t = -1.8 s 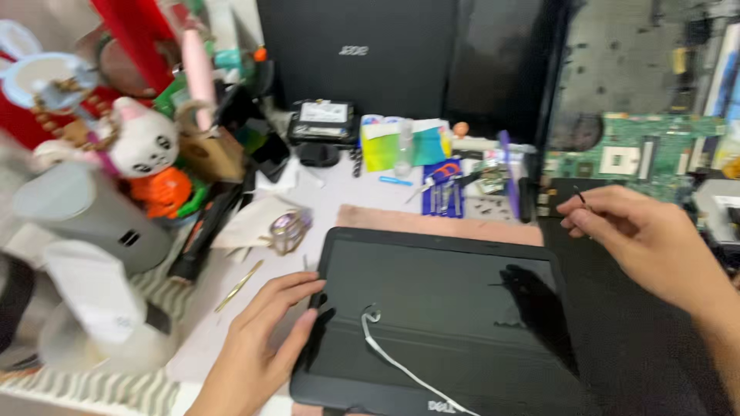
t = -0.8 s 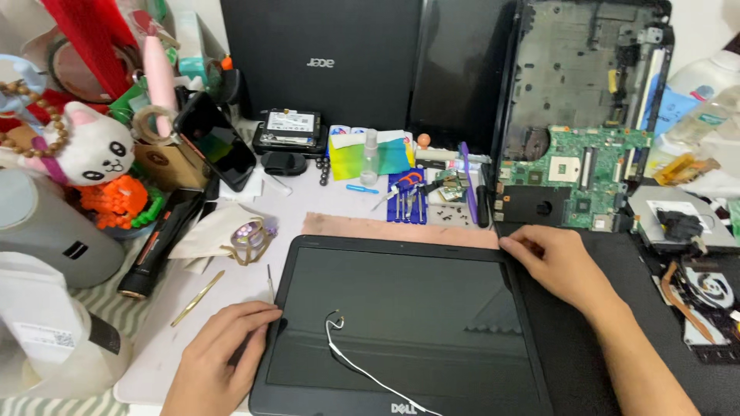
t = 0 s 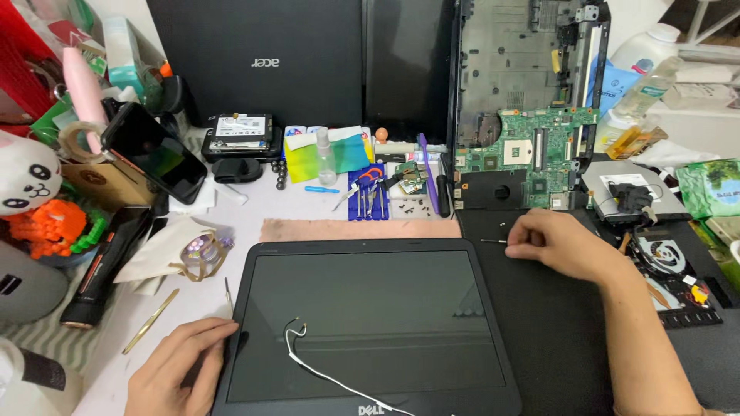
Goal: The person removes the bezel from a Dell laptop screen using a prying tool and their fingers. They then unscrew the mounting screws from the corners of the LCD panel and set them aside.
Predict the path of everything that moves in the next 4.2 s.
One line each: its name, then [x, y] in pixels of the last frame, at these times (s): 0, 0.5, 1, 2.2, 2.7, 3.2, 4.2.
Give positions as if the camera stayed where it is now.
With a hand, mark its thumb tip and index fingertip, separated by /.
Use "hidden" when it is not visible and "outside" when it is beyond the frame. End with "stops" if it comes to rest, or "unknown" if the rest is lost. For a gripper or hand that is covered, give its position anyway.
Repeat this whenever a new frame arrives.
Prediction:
long thin silver screwdriver: [497, 242] [506, 222] [507, 213] [188, 316] [183, 334] [176, 356] [176, 356]
small silver prying screwdriver: [229, 295] [229, 295] [229, 295] [219, 350] [176, 325] [311, 348] hidden
left hand: [220, 340]/[236, 328] [210, 352]/[231, 339] [216, 347]/[221, 310] [171, 377]/[185, 369] [84, 375]/[97, 370] [270, 407]/[248, 361] outside/[217, 387]
right hand: [509, 253]/[515, 250] [513, 233]/[512, 233] [490, 227]/[488, 223] [208, 303]/[217, 304] [185, 343]/[162, 331] [286, 387]/[278, 386] [551, 386]/[533, 366]

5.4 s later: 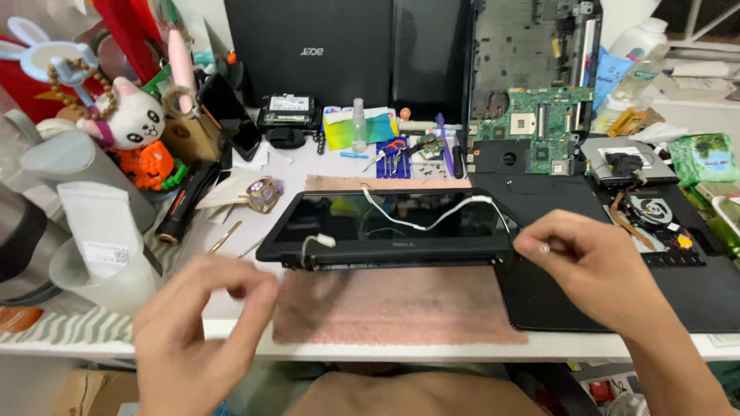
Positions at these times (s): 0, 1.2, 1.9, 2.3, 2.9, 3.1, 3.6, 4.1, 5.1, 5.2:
Dell laptop screen assembly: [391, 226] [376, 218] [388, 222] [387, 226] [388, 256] stops
small silver prying screwdriver: [543, 247] [547, 231] [556, 235] [550, 258] [533, 323] [528, 343] [559, 349] hidden hidden [548, 188]
long black plastic hinge cover: [393, 262] [404, 230] [396, 235] [396, 304] [403, 291] [424, 286] [470, 273] [678, 182] [616, 147] [609, 143]
left hand: [268, 277]/[262, 291] [412, 239]/[426, 260] [414, 243]/[421, 272] [421, 320]/[425, 328] [420, 298]/[432, 305] [428, 301]/[436, 323] [468, 315]/[461, 341] [481, 315]/[485, 319] [324, 265]/[334, 270] [316, 268]/[324, 272]
right hand: [522, 246]/[525, 257] [518, 223]/[515, 238] [518, 223]/[516, 236] [516, 245]/[515, 259] [484, 331]/[494, 339] [539, 345]/[496, 327] [510, 333]/[509, 323] [691, 215]/[692, 222] [596, 188]/[594, 198] [552, 204]/[538, 207]

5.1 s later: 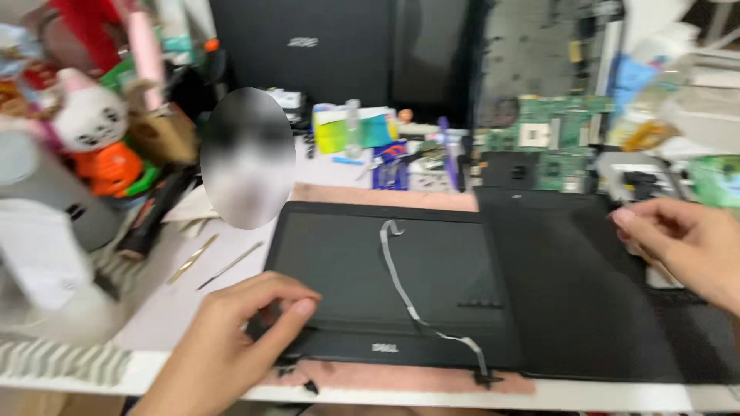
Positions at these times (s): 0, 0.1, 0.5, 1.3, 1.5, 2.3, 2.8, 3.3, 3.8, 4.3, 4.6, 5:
small silver prying screwdriver: hidden [568, 212] [467, 182] [427, 217] [427, 219] [428, 229] [391, 218] [352, 217] [310, 214] [295, 214] [386, 203] [414, 207]
left hand: [307, 305]/[319, 308] [297, 308]/[307, 310] [255, 280]/[266, 276] [274, 279]/[279, 276] [274, 281]/[278, 276] [273, 283]/[280, 277] [273, 285]/[278, 280] [267, 287]/[274, 283] [259, 287]/[268, 284] [256, 286]/[267, 282] [254, 270]/[268, 261] [344, 220]/[345, 196]
right hand: [620, 214]/[616, 223] [571, 231]/[554, 232] [468, 166]/[454, 181] [421, 220]/[420, 222] [419, 221]/[419, 223] [415, 228]/[416, 230] [396, 223]/[400, 229] [362, 221]/[363, 225] [319, 218]/[325, 223] [304, 215]/[307, 219] [368, 205]/[364, 207] [416, 214]/[409, 211]

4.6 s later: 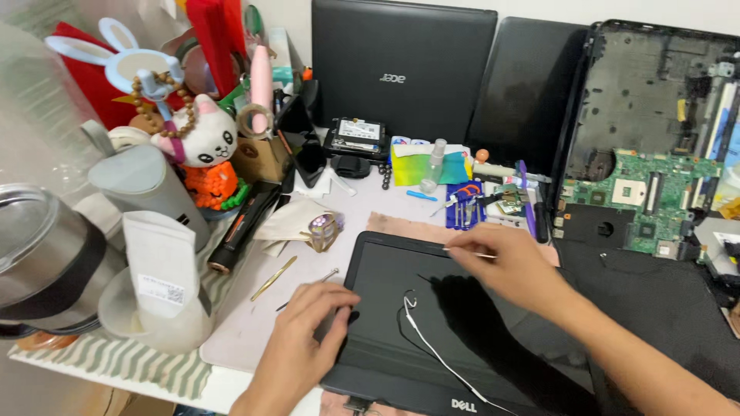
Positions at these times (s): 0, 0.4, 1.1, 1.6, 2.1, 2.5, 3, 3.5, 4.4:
small silver prying screwdriver: [474, 253] [501, 260] [511, 279] [496, 280] [474, 268] [478, 267] [497, 274] [518, 280] [549, 284]
left hand: [347, 310]/[359, 302] [424, 262]/[427, 239] [443, 260]/[454, 246] [441, 253]/[451, 244] [456, 261]/[458, 246] [458, 261]/[470, 244] [458, 260]/[456, 249] stops
right hand: [455, 253]/[449, 253] [503, 268]/[493, 263] [493, 271]/[485, 271] [487, 278]/[483, 282] [484, 276]/[483, 278] [485, 275]/[486, 279] [504, 278]/[523, 297] [525, 286]/[551, 308] [562, 285]/[566, 304]

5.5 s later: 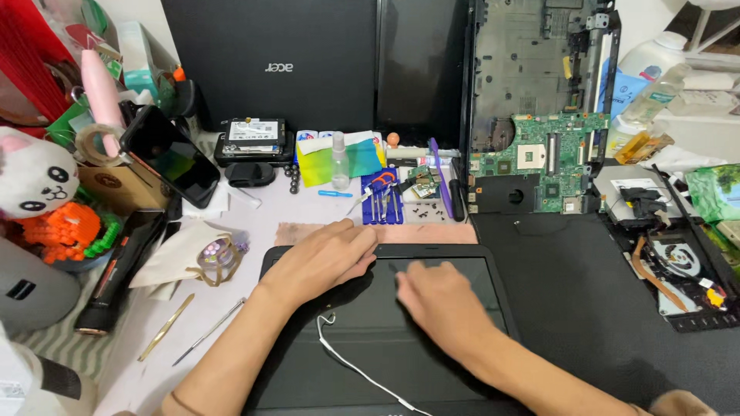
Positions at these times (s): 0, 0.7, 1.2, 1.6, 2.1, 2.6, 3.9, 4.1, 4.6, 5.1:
small silver prying screwdriver: [399, 273] [421, 264] [478, 264] [480, 267] hidden hidden [457, 321] [453, 339] [460, 368] [482, 354]
right hand: [398, 282]/[420, 294] [425, 266]/[447, 286] [482, 269]/[503, 287] [484, 280]/[489, 279] [466, 293]/[472, 280] [482, 299]/[480, 292] [465, 332]/[478, 325] [460, 357]/[472, 347] [468, 389]/[478, 382] [474, 359]/[491, 359]

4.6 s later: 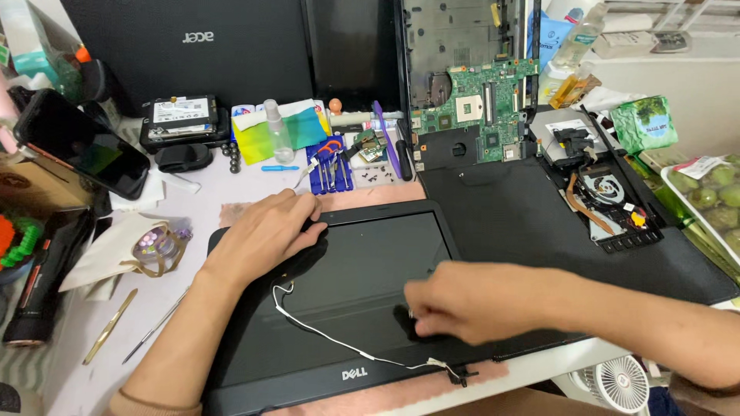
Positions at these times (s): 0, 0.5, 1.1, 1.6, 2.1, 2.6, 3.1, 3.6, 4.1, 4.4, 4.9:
small silver prying screwdriver: [413, 314] [431, 297] [404, 250] [417, 293] [424, 317] [449, 305] [456, 310] [440, 309] [430, 308] [421, 311] [425, 322]
left hand: [319, 227]/[305, 218] [319, 223]/[306, 224] [318, 223]/[307, 222] [319, 225]/[308, 221] [319, 225]/[301, 221] [318, 224]/[306, 219] [320, 228]/[307, 220] [319, 228]/[307, 218] [296, 232]/[285, 220] [290, 346]/[277, 350] outside
right hand: [421, 332]/[431, 324] [424, 303]/[440, 301] [411, 258]/[424, 254] [424, 300]/[436, 292] [435, 324]/[448, 320] [440, 301]/[436, 294] [444, 296]/[439, 295] [428, 298]/[419, 294] [421, 294]/[414, 299] [405, 303]/[410, 306] [429, 330]/[427, 330]

